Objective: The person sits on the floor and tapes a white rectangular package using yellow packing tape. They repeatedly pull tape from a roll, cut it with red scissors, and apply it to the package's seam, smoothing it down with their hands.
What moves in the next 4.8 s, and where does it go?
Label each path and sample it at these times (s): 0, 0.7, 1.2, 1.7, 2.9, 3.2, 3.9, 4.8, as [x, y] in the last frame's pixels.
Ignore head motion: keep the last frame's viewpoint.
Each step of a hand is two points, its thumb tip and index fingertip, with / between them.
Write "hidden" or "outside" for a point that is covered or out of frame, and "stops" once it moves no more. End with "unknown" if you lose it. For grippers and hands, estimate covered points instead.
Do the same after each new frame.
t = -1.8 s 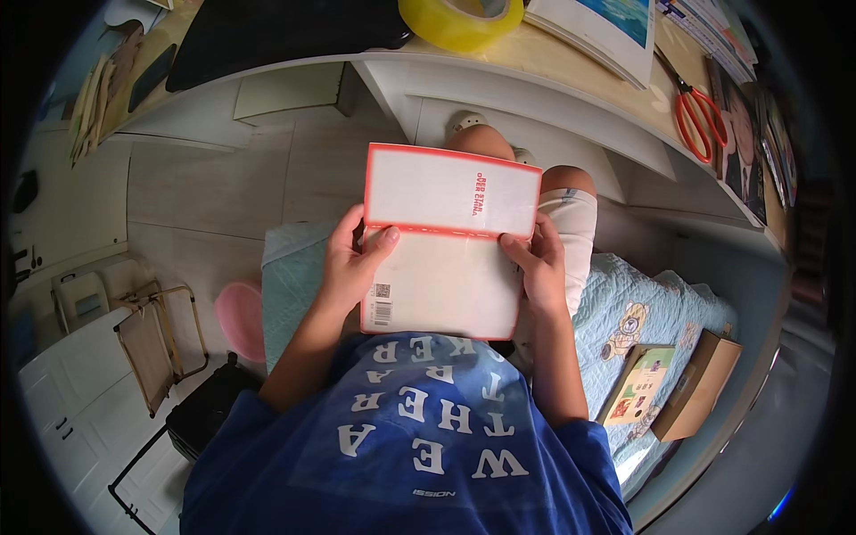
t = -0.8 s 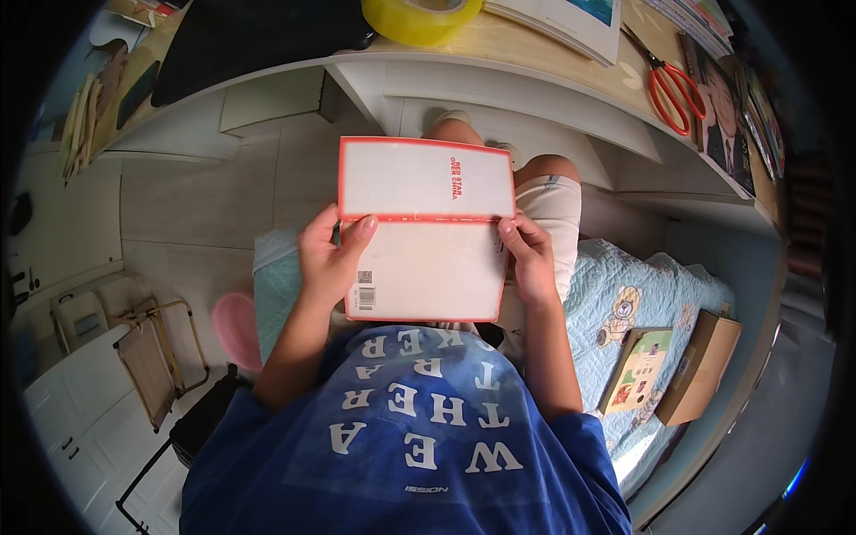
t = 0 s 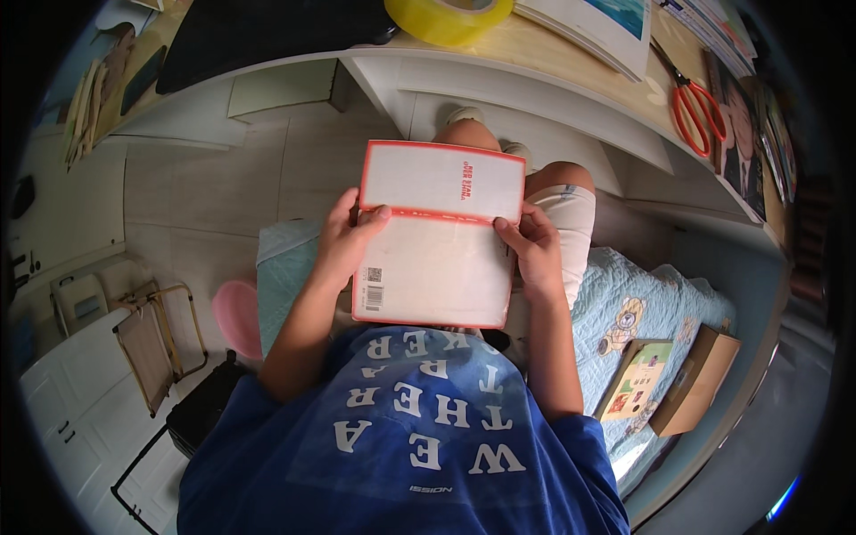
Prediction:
white book cover with red border: [437, 230] [544, 258] [524, 271] [498, 245] [484, 228] stops
yellow packing tape roll: [448, 9] [448, 9] [448, 9] [448, 9] [570, 278] [540, 288] [528, 257] [503, 280]
left hand: [387, 208]/[381, 202] [507, 217]/[499, 199] [488, 238]/[483, 213] [440, 224]/[429, 196] [489, 368]/[517, 301] [499, 327]/[519, 294] [521, 321]/[497, 304] [527, 334]/[491, 319]
right hand: [498, 220]/[502, 205] [605, 275]/[611, 260] [578, 286]/[587, 273] [552, 256]/[568, 247] [595, 339]/[587, 206] [518, 279]/[548, 220] [542, 297]/[564, 265] [551, 299]/[562, 298]

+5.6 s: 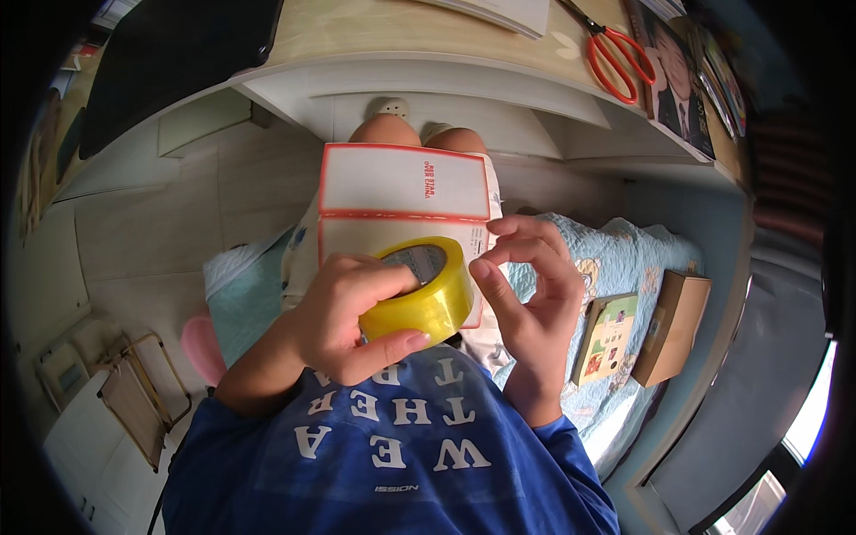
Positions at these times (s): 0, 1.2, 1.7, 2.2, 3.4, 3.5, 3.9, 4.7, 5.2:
yellow packing tape roll: [415, 292] [416, 191] [413, 135] [382, 196] [347, 185] [345, 184] [341, 163] [336, 136] [306, 141]
red-handled scissors: [609, 47] [601, 37] [633, 212] [585, 208] [556, 186] [557, 183] [546, 180] [602, 107] [625, 158]
small cut piece of clear tape: hidden hidden hidden hidden hidden hidden hidden [547, 47] [559, 97]
left hand: [420, 340]/[405, 310] [418, 238]/[402, 217] [464, 185]/[435, 164] [494, 303]/[441, 227] [472, 306]/[419, 239] [469, 307]/[416, 238] unknown
right hand: [474, 268]/[486, 261] [602, 56]/[619, 40] [601, 231]/[618, 176] [548, 270]/[579, 180] [542, 260]/[563, 162] [537, 261]/[561, 162] [531, 261]/[567, 182] [556, 155]/[619, 119] [530, 253]/[632, 135]

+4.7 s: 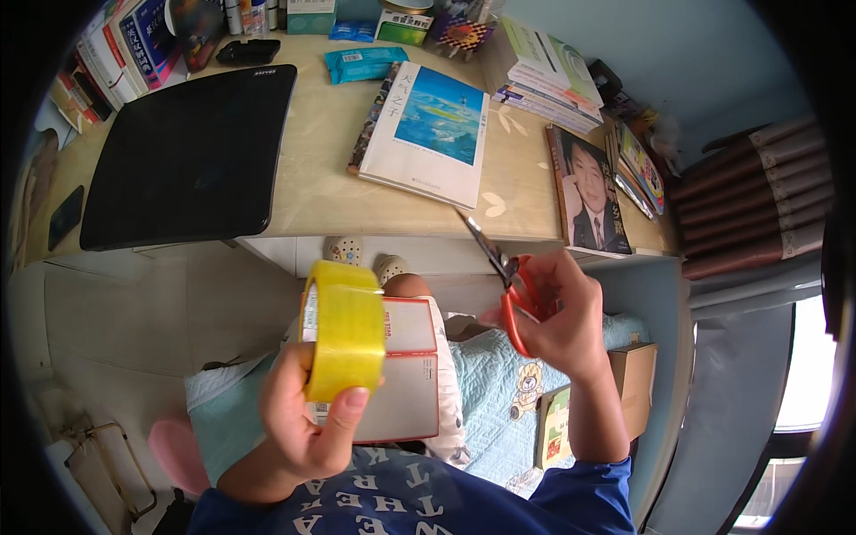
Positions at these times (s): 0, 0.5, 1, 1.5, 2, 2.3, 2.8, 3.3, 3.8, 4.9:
yellow packing tape roll: [344, 330] [320, 327] [313, 145] [324, 147] stops
red-handled scissors: [510, 284] [518, 324] [502, 343] [496, 358] [485, 355] [490, 330] [535, 204] [529, 187] stops
small cut piece of clear tape: [475, 230] [481, 277] [464, 314] [447, 323] [444, 333] [384, 315] [390, 293] [420, 314] [428, 365] [436, 370]
left hand: [358, 390]/[345, 359] [333, 372]/[325, 346] [366, 181]/[346, 164] [447, 347]/[452, 313] [420, 320]/[415, 318] [374, 325]/[368, 319] [379, 344]/[386, 291] [383, 379]/[418, 317] [424, 377]/[422, 358] [428, 378]/[430, 373]
right hand: [481, 314]/[528, 276] [468, 384]/[533, 294] [466, 390]/[529, 308] [470, 397]/[525, 323] [463, 391]/[507, 327] [470, 361]/[512, 307] [524, 207]/[553, 202] [428, 341]/[434, 307] [433, 369]/[444, 360] [429, 373]/[436, 363]

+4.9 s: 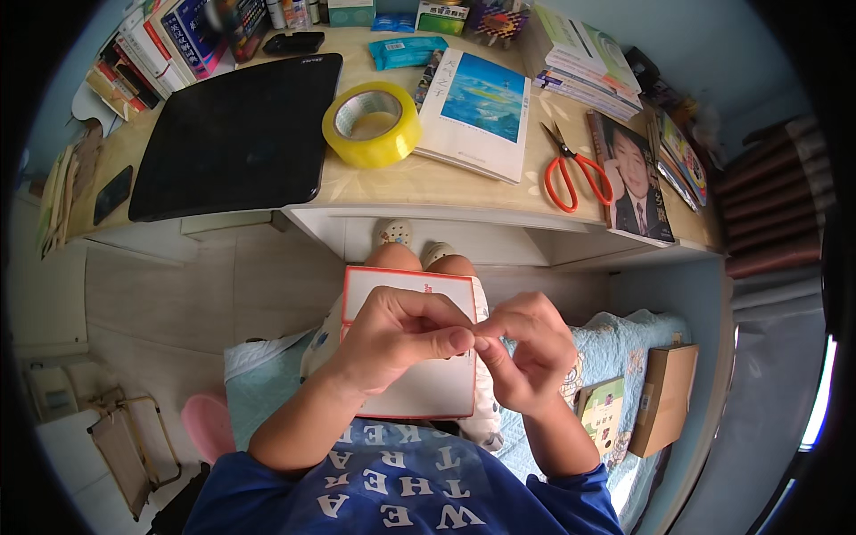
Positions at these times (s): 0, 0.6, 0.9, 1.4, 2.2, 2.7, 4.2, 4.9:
small cut piece of clear tape: [475, 334] [468, 345] [461, 338] [477, 344] [451, 329] [465, 320] [551, 163] [561, 151]
left hand: [467, 342]/[469, 338] [465, 352]/[470, 354] [458, 345]/[463, 345] [473, 354]/[479, 345] [452, 333]/[459, 324] [470, 333]/[477, 338] [437, 288]/[437, 298] [394, 216]/[387, 211]
right hand: [468, 338]/[475, 326] [477, 359]/[475, 343] [475, 348]/[469, 332] [482, 350]/[478, 340] [455, 348]/[459, 321] [473, 330]/[474, 315] [544, 161]/[553, 161] [566, 156]/[570, 150]

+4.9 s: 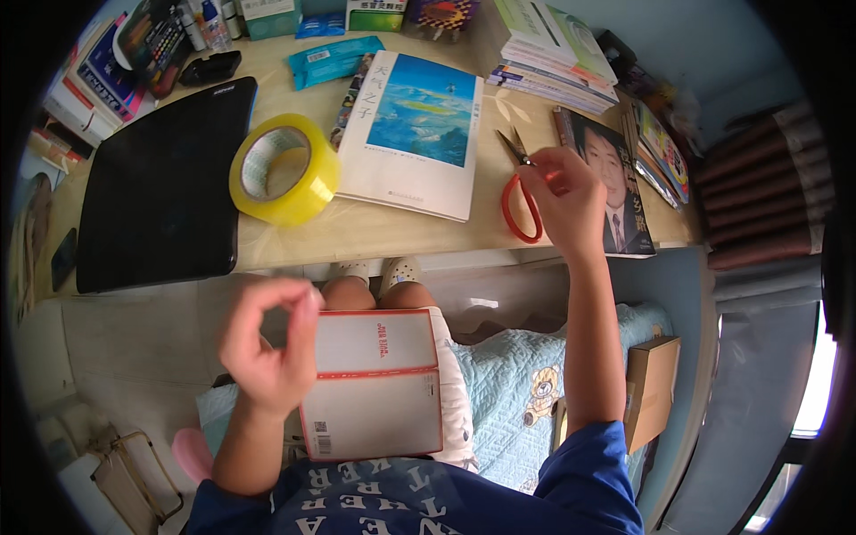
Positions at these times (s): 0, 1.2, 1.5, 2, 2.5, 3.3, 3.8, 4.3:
yellow packing tape roll: [285, 170] [441, 425] [434, 433] [370, 451] [357, 470] [317, 451] [296, 437] [249, 417]
left hand: [315, 292]/[306, 286] [443, 493]/[432, 471] [441, 499]/[420, 471] [421, 486]/[391, 475] [365, 504]/[353, 481] [337, 476]/[304, 464] [322, 458]/[290, 451] [276, 450]/[247, 446]
right hand: [530, 172]/[534, 164] [491, 450]/[509, 438] [485, 418]/[498, 422] [469, 429]/[475, 434] [429, 424]/[433, 425] [414, 407]/[413, 408] [409, 400]/[409, 402] [407, 391]/[404, 390]

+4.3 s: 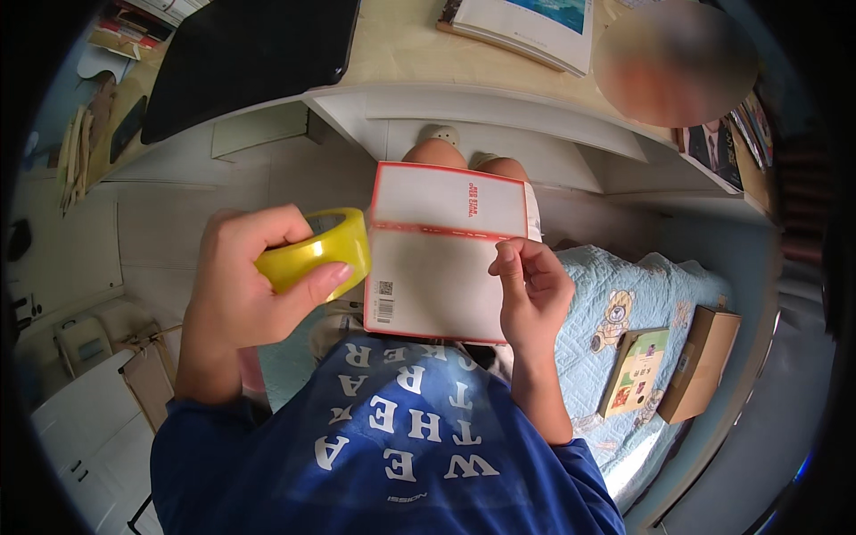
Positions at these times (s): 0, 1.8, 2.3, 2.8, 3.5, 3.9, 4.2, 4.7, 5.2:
yellow packing tape roll: [312, 254] [342, 250] [348, 237] [341, 285] [234, 256] [339, 236] [414, 260] [377, 288] [381, 304]
red-handled scissors: [641, 76] [641, 76] [641, 76] [641, 76] [640, 84] [584, 308] [531, 294] [519, 296] [522, 310]
left hand: [339, 275]/[303, 269] [369, 295]/[327, 275] [406, 265]/[371, 244] [349, 345]/[298, 326] [277, 390]/[179, 339] [339, 369]/[283, 302] [391, 406]/[343, 310] [374, 445]/[316, 335] [379, 455]/[321, 355]
right hand: [501, 247]/[496, 250] [451, 224]/[480, 205] [430, 243]/[436, 237] [524, 190]/[544, 153] [635, 86]/[658, 90] [566, 320]/[575, 264] [508, 343]/[522, 269] [484, 385]/[519, 264] [484, 406]/[528, 267]

